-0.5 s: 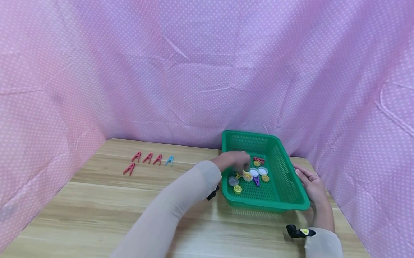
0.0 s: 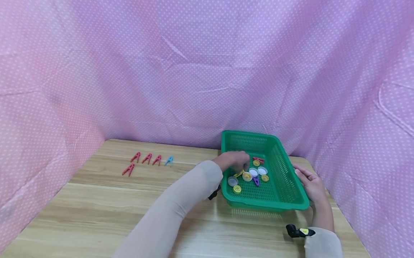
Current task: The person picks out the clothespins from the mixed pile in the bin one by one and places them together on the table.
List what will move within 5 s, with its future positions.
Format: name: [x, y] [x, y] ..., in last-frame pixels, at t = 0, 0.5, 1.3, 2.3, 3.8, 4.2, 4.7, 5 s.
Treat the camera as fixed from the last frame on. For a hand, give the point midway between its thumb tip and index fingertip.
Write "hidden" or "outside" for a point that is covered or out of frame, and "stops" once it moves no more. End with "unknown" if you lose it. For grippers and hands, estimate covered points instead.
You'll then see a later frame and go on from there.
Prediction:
yellow clothespin: [239, 173] [239, 172] [241, 171] [246, 169] [234, 158] [223, 156] [205, 156] [191, 156]
left hand: [241, 172] [241, 166] [238, 173] [242, 169] [233, 162] [221, 160] [202, 160] [190, 160]

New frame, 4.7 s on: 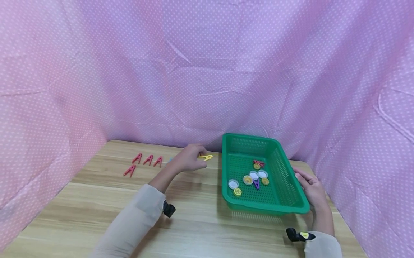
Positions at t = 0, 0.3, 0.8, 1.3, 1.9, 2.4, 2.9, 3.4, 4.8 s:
yellow clothespin: [206, 157] [193, 157] [174, 158] [165, 160] [159, 160] [154, 161] [144, 163] [144, 167] [145, 168]
left hand: [204, 161] [191, 161] [171, 163] [161, 164] [157, 164] [152, 165] [142, 166] [142, 173] [142, 173]

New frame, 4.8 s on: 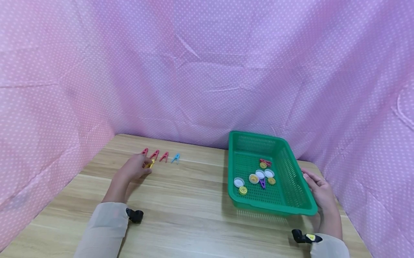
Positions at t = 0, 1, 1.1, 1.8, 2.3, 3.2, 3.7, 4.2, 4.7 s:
left hand: [148, 169] [148, 167] [148, 167] [160, 161] [174, 159] [218, 157] [242, 167] [253, 182] [261, 188]

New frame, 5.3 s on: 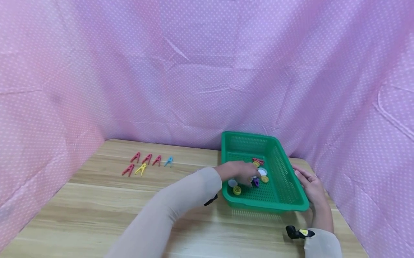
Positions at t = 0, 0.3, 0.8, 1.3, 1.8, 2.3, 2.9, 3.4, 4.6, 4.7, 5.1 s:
purple clothespin: [256, 182] [255, 183] [255, 186] [257, 187] [257, 188] [256, 186] [261, 182] [254, 174] [218, 158] [214, 158] [196, 158]
left hand: [257, 186] [255, 188] [257, 194] [257, 191] [255, 193] [255, 190] [259, 186] [253, 177] [216, 161] [212, 161] [194, 162]

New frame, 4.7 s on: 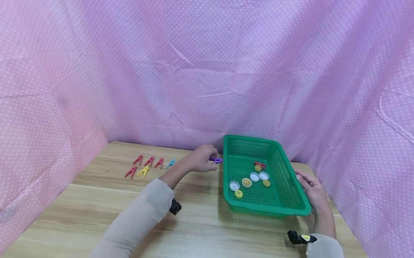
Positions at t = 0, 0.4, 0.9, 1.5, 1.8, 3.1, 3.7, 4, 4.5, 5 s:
purple clothespin: [216, 161] [198, 161] [169, 164] [149, 167] [149, 166] [155, 171] [155, 172] [156, 172] [156, 172] hidden
left hand: [214, 164] [196, 165] [166, 167] [146, 170] [147, 170] [156, 176] [156, 177] [156, 177] [157, 177] [167, 168]

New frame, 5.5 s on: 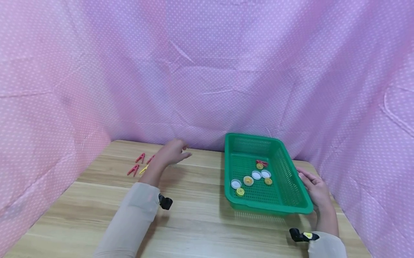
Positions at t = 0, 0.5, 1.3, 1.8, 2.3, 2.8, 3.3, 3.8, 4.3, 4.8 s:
left hand: [188, 153] [216, 137] [255, 135] [265, 138] [274, 144] [277, 154] [270, 164] [267, 170] [265, 170] [254, 164]

